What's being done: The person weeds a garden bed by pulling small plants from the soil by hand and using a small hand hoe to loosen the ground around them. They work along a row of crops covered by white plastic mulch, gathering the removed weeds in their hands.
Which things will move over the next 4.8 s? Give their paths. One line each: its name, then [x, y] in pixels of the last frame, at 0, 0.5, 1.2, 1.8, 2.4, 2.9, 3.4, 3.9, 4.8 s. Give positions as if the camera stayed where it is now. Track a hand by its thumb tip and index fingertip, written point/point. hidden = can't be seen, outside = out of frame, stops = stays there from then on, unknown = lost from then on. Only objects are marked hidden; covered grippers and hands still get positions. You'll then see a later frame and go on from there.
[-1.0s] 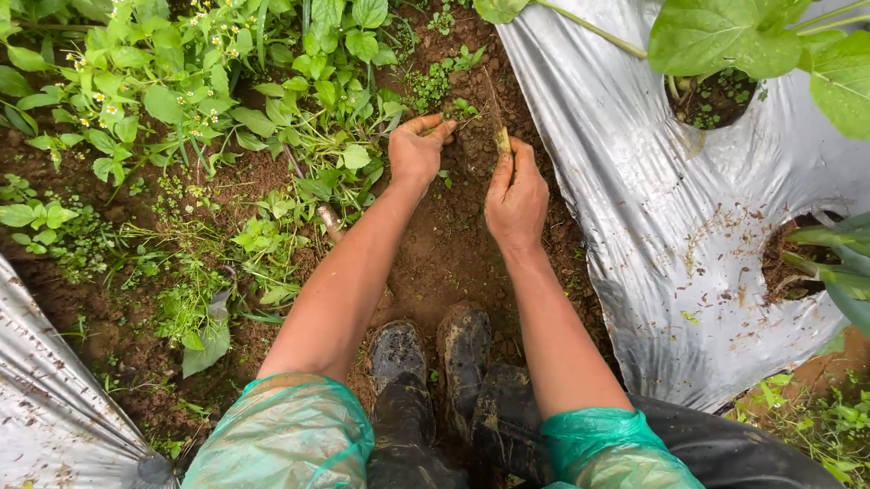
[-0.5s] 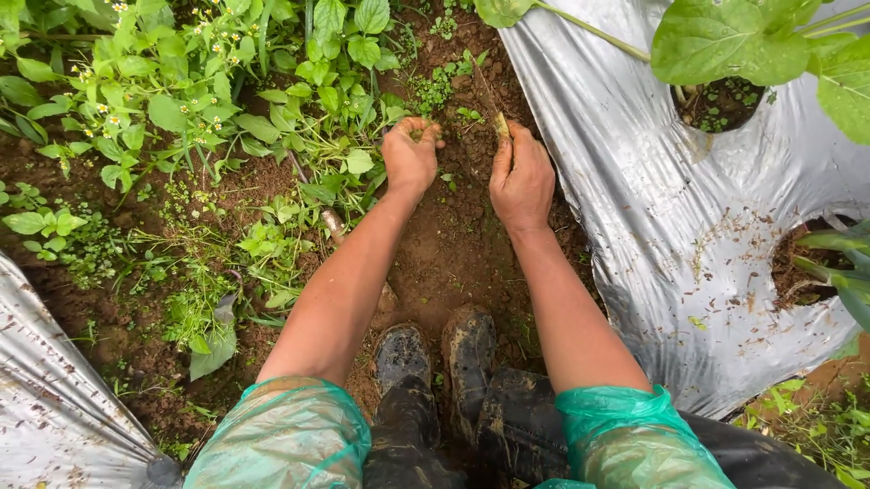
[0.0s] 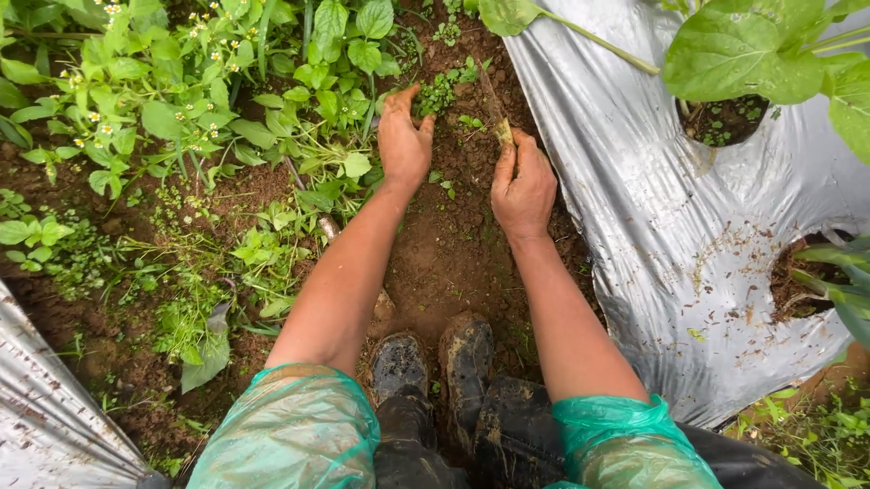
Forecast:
bunch of small green weeds: [434, 95] [418, 95] [438, 92] [429, 80] [449, 91] [425, 88] [414, 114] [450, 134] [457, 81]
left hand: [434, 118]/[415, 85] [413, 110]/[409, 102] [449, 96]/[439, 67] [439, 89]/[446, 76] [477, 85]/[451, 68] [449, 76]/[444, 85] [437, 106]/[444, 93] [464, 137]/[467, 107] [459, 82]/[471, 68]

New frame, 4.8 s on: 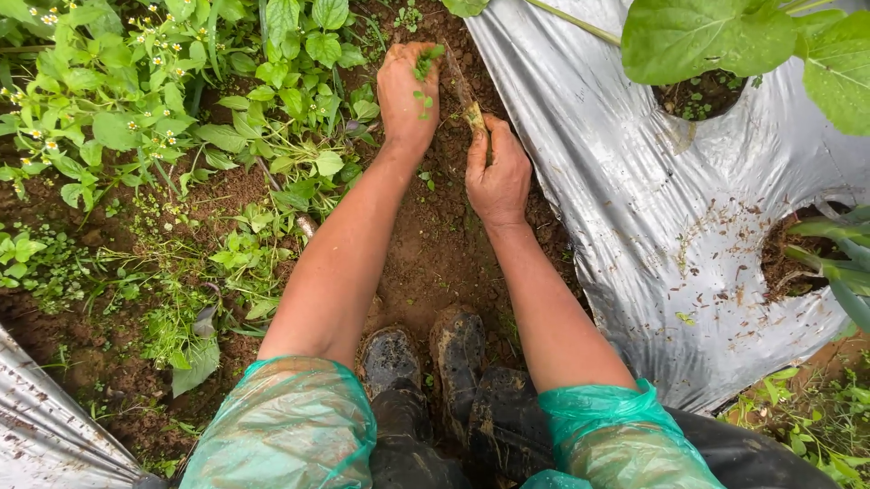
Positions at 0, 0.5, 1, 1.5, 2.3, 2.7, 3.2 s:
small weeding knife: [472, 111] [473, 112] [473, 114] [472, 111] [424, 150] [358, 182] [394, 208]
bunch of small green weeds: [426, 68] [386, 128] [431, 185] hidden hidden hidden hidden
left hand: [428, 69]/[439, 53] [393, 125]/[399, 119] [418, 183]/[429, 172] [339, 164]/[352, 144] [350, 179]/[331, 160] [339, 174]/[343, 142] [334, 177]/[336, 139]
right hand: [482, 136]/[483, 119] [482, 131]/[479, 118] [483, 131]/[480, 118] [485, 130]/[481, 116] [429, 185]/[430, 157] [380, 213]/[368, 181] [394, 246]/[404, 204]

